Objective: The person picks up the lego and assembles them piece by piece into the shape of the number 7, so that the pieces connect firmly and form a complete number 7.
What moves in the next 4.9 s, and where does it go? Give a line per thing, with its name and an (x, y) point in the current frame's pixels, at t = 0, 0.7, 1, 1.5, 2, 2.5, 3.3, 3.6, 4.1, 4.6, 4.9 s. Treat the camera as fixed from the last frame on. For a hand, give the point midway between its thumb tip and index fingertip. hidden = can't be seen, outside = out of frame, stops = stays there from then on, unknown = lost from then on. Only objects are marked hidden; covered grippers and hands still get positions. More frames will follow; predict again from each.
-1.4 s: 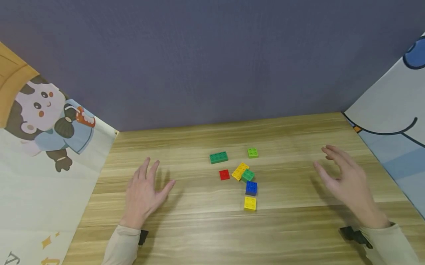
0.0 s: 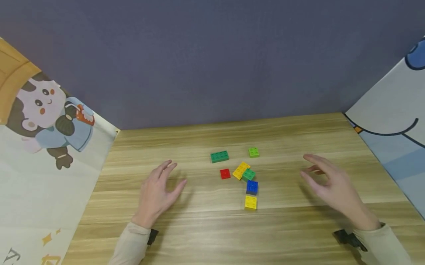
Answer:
left hand: (181, 174) (192, 175) (198, 176) (207, 178) (216, 179) (232, 181) (251, 188) (254, 188) stops
right hand: (308, 167) (303, 175) (297, 176) (288, 183) (279, 190) (267, 197) (256, 205) stops

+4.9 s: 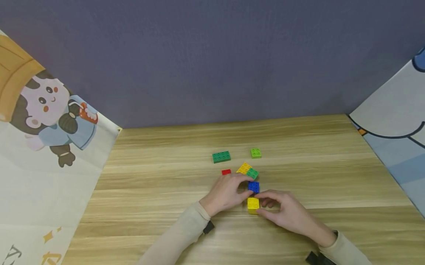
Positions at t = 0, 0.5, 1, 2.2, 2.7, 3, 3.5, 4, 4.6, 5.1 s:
yellow square lego brick: (254, 205) (258, 201) (262, 192) (257, 183) stops
right hand: (257, 207) (263, 203) (267, 193) (262, 184) (260, 184) (260, 184) (260, 183) (258, 184) (258, 185) (257, 187)

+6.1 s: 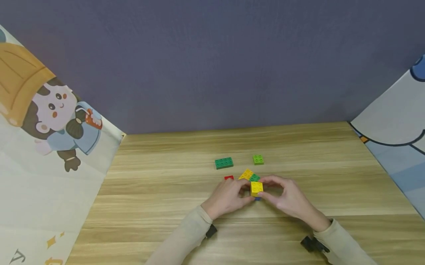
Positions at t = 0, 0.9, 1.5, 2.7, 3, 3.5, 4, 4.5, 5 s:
right hand: (260, 190) (261, 190) (261, 190) (268, 180) (266, 179) (264, 180) (262, 180) (261, 178) (262, 175)

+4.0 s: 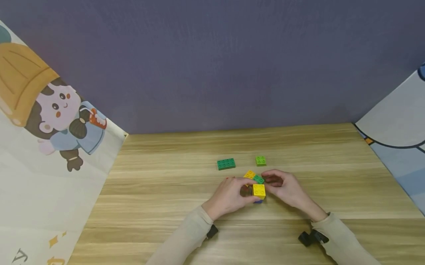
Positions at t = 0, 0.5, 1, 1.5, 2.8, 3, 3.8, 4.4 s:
green square lego brick: (259, 180) (258, 179) (261, 174) (261, 173) (267, 170) (268, 170) (266, 176) (263, 178)
right hand: (265, 182) (263, 180) (264, 177) (265, 174) (273, 169) (274, 169) (272, 176) (268, 180)

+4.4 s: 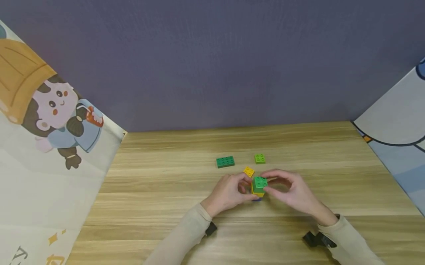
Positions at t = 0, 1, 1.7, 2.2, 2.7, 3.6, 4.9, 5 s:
left hand: (258, 193) (258, 193) (259, 191) (261, 185) (261, 186) (259, 187) (248, 176) (249, 177)

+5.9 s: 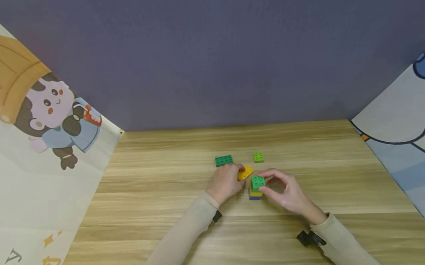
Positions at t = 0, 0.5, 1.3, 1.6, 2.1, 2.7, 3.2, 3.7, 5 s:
long yellow lego plate: (245, 173) (244, 169) (246, 165) (247, 167) (249, 171) (253, 177) (253, 178) (253, 179) (255, 181)
left hand: (247, 177) (246, 173) (246, 171) (247, 172) (247, 177) (251, 183) (253, 181) (256, 181) (258, 184)

